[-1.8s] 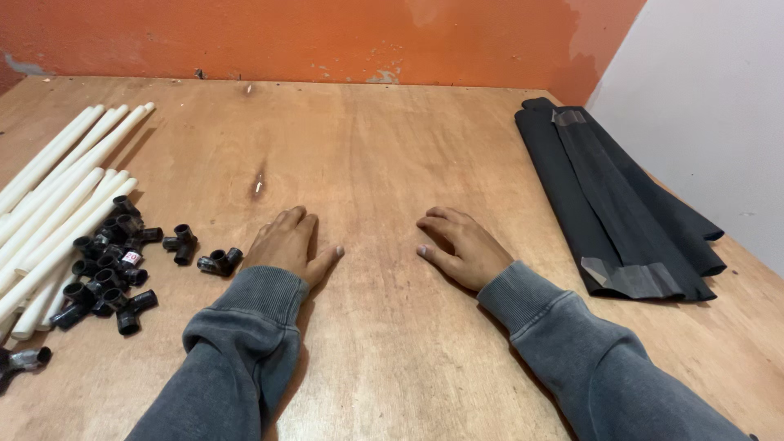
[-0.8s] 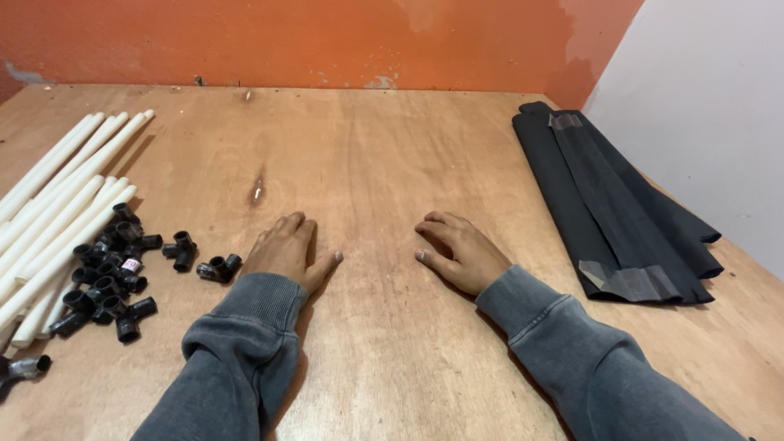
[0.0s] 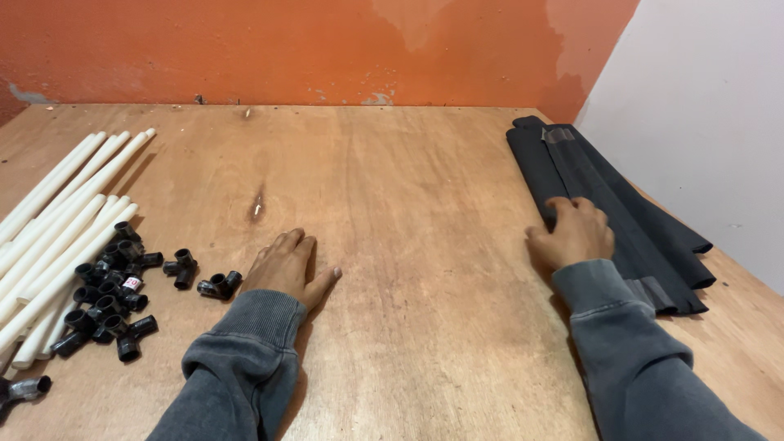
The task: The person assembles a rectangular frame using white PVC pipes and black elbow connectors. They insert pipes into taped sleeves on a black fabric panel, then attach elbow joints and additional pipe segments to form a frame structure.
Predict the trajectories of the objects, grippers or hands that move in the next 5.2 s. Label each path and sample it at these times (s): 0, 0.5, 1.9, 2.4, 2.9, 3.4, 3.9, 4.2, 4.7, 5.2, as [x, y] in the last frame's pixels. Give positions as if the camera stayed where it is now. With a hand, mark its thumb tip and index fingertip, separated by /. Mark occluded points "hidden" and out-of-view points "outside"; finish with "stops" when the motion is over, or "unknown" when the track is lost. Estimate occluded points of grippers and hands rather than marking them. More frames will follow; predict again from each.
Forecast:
black fabric panel with taped sleeves: [590, 214] [573, 209] [419, 204] [416, 203] [398, 200] [419, 198] [408, 210] [418, 232] [408, 233] [380, 176]
left hand: [336, 268]/[307, 239] [333, 270]/[307, 240] [331, 272]/[308, 245] [446, 314]/[448, 279] [434, 310]/[423, 256] [456, 297]/[453, 246] [319, 246]/[327, 216] [380, 307]/[390, 289] [348, 284]/[323, 249] [329, 255]/[317, 192]
right hand: [532, 229]/[553, 201] [528, 232]/[523, 212] [444, 254]/[439, 226] [449, 260]/[436, 238] [434, 264]/[426, 231] [446, 223]/[437, 214] [459, 241]/[455, 182] [503, 244]/[490, 215] [488, 242]/[455, 216] [479, 231]/[449, 184]

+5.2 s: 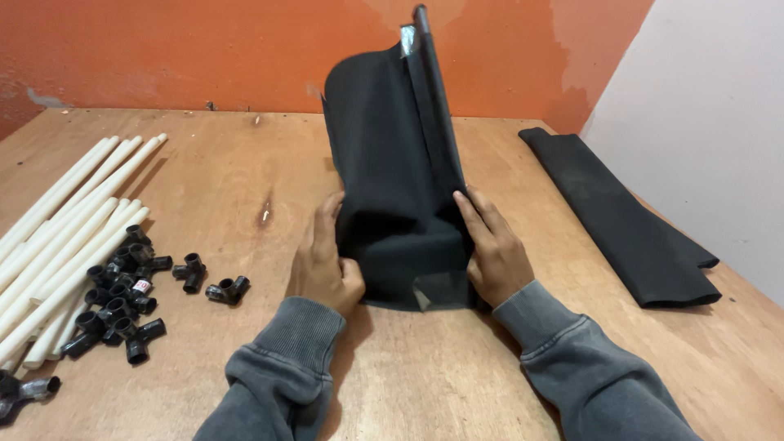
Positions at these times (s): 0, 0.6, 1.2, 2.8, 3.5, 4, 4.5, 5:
black fabric panel with taped sleeves: [394, 184] [381, 229] [369, 199] [371, 203] [369, 204] [366, 195] [373, 188] [365, 180]
white PVC pipe: hidden hidden hidden hidden [102, 217] [48, 140] [276, 252] [372, 258]
left hand: [340, 261]/[330, 198] [315, 260]/[306, 239] [311, 269]/[306, 227] unknown
right hand: [489, 241]/[461, 193] [467, 248]/[469, 226] [420, 292]/[428, 241] [431, 288]/[435, 256] [431, 288]/[435, 258] [428, 276]/[428, 248] [429, 263]/[431, 245] [446, 253]/[449, 232]

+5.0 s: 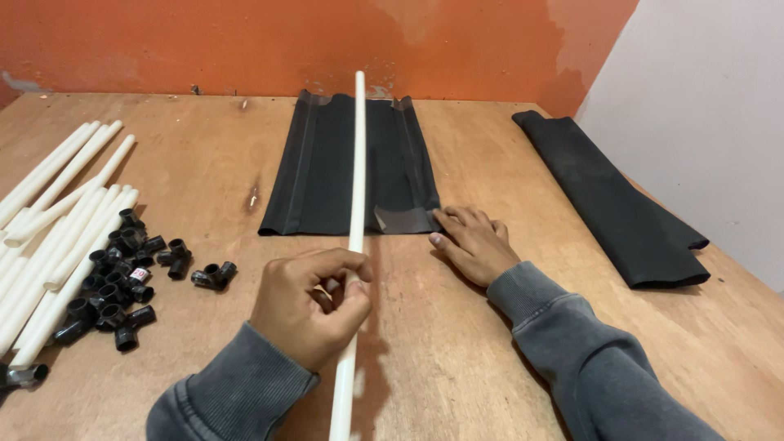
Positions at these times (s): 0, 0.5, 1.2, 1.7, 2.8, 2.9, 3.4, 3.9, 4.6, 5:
black fabric panel with taped sleeves: [349, 165] [350, 165] [350, 165] [351, 165] [349, 167] [346, 168] [347, 170] [344, 172] [434, 164] [429, 160]
white PVC pipe: [356, 245] [485, 270] [593, 317] [563, 323] [508, 315] [512, 318] [462, 323] [464, 330] [423, 323] [419, 324]
black elbow connector: [214, 276] [214, 276] [214, 276] [214, 276] [214, 276] [214, 276] [214, 276] [214, 276] [168, 269] [171, 269]
left hand: [352, 287]/[364, 282] [461, 396]/[468, 380] [400, 317]/[366, 252] [406, 308]/[365, 238] [401, 295]/[363, 233] [394, 295]/[361, 234] [439, 261]/[431, 218] [434, 260]/[433, 236] [272, 258]/[271, 235] [319, 277]/[308, 269]
right hand: [434, 239]/[438, 218] [502, 187]/[517, 173] [537, 273]/[492, 260] [509, 266]/[474, 250] [463, 247]/[454, 249] [466, 247]/[454, 245] [450, 257]/[454, 232] [446, 254]/[442, 225] [494, 214]/[504, 201] [477, 220]/[495, 210]

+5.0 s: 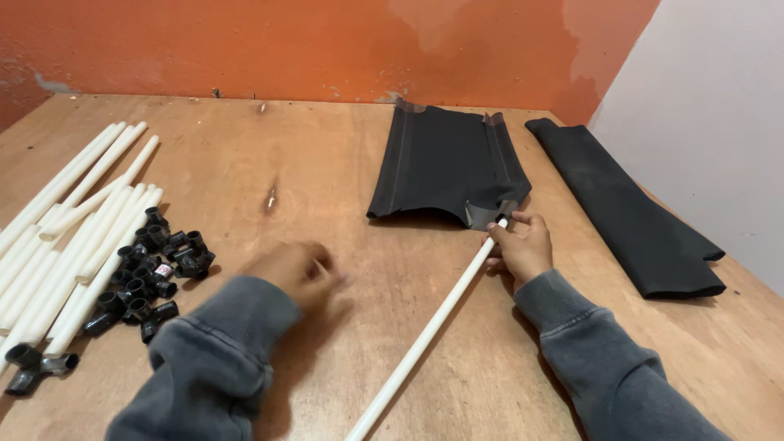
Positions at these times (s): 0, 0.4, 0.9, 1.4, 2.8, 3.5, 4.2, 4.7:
black fabric panel with taped sleeves: [447, 163] [438, 167] [432, 168] [418, 176] [417, 181] [419, 179] [414, 179] [425, 172]
white PVC pipe: [431, 326] [423, 338] [446, 338] [445, 291] [427, 269] [484, 199] [482, 184] [489, 172]
left hand: [335, 276]/[325, 268] [414, 380]/[408, 335] [446, 358]/[441, 323] [445, 306]/[433, 301] [374, 343]/[374, 320] [431, 277]/[408, 273] [306, 230]/[288, 226] [106, 222]/[91, 226]
right hand: [493, 224]/[511, 214] [495, 231]/[500, 225] [479, 234]/[477, 222] [461, 247]/[457, 239] [449, 256]/[439, 242] [447, 257]/[434, 244] [446, 266]/[460, 251] [490, 244]/[493, 236]

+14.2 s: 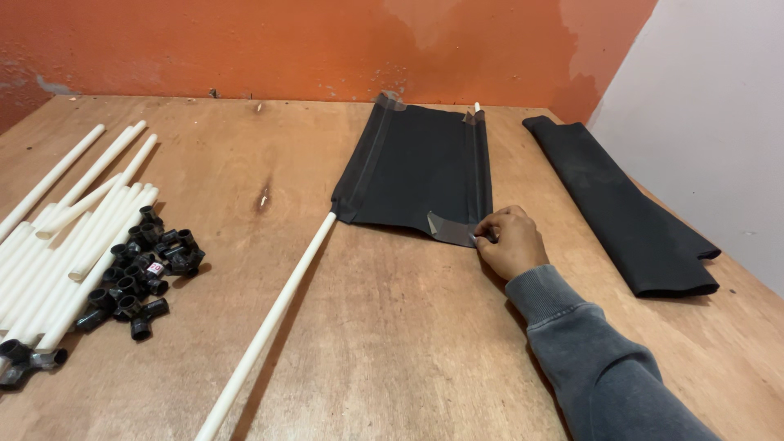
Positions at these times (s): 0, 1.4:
black fabric panel with taped sleeves: [419, 168] [495, 221]
white PVC pipe: [483, 172] [532, 221]
white PVC pipe: [272, 318] [302, 99]
left hand: [228, 387]/[234, 361] [261, 209]/[261, 187]
right hand: [481, 240]/[479, 233] [398, 250]/[383, 228]

